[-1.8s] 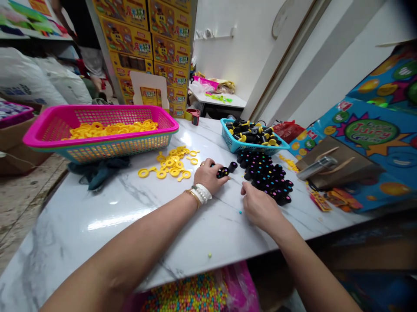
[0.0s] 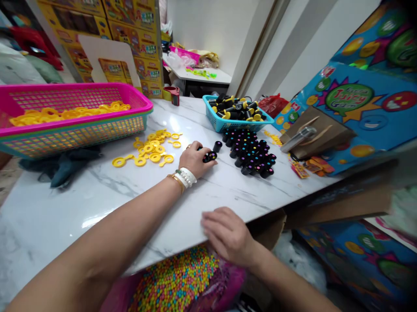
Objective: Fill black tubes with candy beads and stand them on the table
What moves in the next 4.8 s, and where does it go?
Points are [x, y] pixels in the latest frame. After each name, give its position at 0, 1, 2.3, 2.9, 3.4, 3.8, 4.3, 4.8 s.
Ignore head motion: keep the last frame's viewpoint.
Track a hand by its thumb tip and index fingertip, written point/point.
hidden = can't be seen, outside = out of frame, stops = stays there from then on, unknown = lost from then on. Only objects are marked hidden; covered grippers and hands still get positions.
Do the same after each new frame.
bunch of black tubes: [208, 157] [228, 173] [227, 172] [222, 170] [219, 167] [213, 170] stops
black tube: [217, 146] [217, 146] [217, 146] [217, 146] [217, 146] [217, 146] [206, 139] [191, 148]
left hand: [217, 162]/[212, 153] [232, 182]/[227, 172] [230, 180]/[226, 169] [226, 177]/[223, 168] [227, 171]/[224, 156] [207, 137]/[206, 135] [206, 146]/[211, 139] [198, 162]/[186, 142]
right hand: [213, 229]/[204, 221] [233, 143]/[236, 145] [224, 150]/[225, 148] [225, 150]/[225, 147] [229, 241]/[223, 246] [236, 191]/[242, 174] [231, 185]/[238, 166] [232, 185]/[236, 169]

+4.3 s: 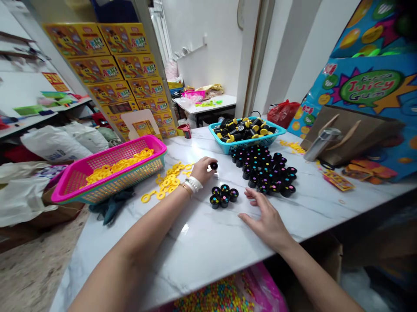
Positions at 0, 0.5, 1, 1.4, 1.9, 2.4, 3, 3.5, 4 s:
bunch of black tubes: [223, 196] [223, 196] [227, 183] [232, 170] [232, 162] [231, 160] hidden hidden hidden
black tube: [214, 166] [201, 177] [201, 177] [201, 177] [201, 177] [201, 177] [204, 176] outside outside
left hand: [215, 172]/[219, 164] [206, 190]/[194, 173] [231, 194]/[220, 179] [230, 172]/[223, 167] [230, 162]/[225, 159] [230, 163]/[227, 160] [207, 181]/[206, 171] outside outside
right hand: [242, 211]/[246, 190] [245, 210]/[246, 192] [235, 196]/[237, 187] [232, 191]/[236, 183] [238, 192]/[243, 183] [231, 186]/[231, 174] [225, 190]/[223, 180] outside outside

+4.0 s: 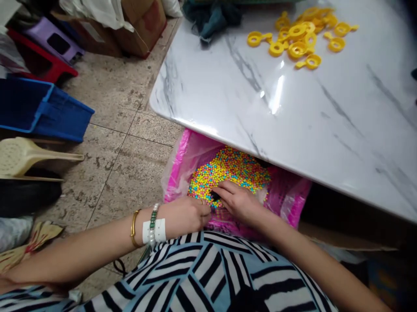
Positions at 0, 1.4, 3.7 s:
black tube: [216, 195] [245, 187] hidden
clear plastic liner: [182, 169] [182, 169] [193, 154]
left hand: [208, 223]/[207, 224] [222, 173]/[228, 174] [189, 152]/[188, 142]
right hand: [222, 198]/[210, 192] [255, 192]/[245, 182] [344, 70]/[341, 69]

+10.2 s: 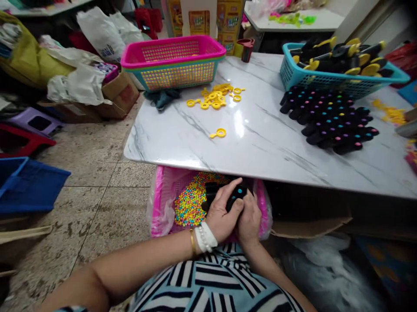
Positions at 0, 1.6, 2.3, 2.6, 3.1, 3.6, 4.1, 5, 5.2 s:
lined pink basket of candy beads: [205, 202] [205, 202] [205, 202] [205, 202] [205, 202] [197, 212] [195, 215] [203, 214] [182, 213]
handful of black tubes: hidden hidden hidden [314, 223] [226, 201] hidden hidden hidden hidden
clear plastic liner: [160, 204] [160, 204] [160, 204] [160, 204] [160, 204] [132, 206] [124, 227] [136, 216] [128, 212]

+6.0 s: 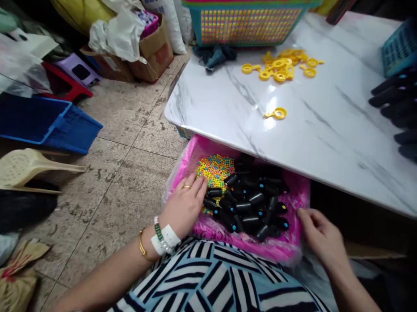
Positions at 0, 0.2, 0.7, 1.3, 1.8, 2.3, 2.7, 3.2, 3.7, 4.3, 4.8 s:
lined pink basket of candy beads: [236, 199] [233, 196] [233, 196] [233, 196] [233, 196] [232, 198] [237, 195] stops
black tube with blue dot: hidden hidden hidden [222, 171] [225, 173] [218, 178] [228, 177] [232, 181] [225, 179] [231, 182] [238, 182]
clear plastic liner: [176, 178] [174, 180] [174, 180] [174, 180] [185, 176] [188, 188] [192, 187] [192, 184] [196, 186] [194, 182] [184, 177]
left hand: [205, 198]/[213, 181] [204, 203]/[205, 192] [222, 200]/[217, 177] [217, 201]/[222, 185] [201, 187]/[197, 169] [193, 180]/[194, 168] [197, 185]/[193, 172] [196, 182]/[193, 173] [199, 181]/[195, 170] [202, 192]/[199, 179] [174, 167]/[167, 156]
right hand: [299, 211]/[297, 212] [278, 204]/[279, 195] [225, 198]/[222, 184] [222, 178]/[215, 169] [221, 180]/[220, 165] [215, 185]/[214, 174] [229, 181]/[225, 171] [234, 182]/[226, 175] [226, 184]/[220, 174] [230, 188]/[226, 176] [242, 188]/[238, 176]

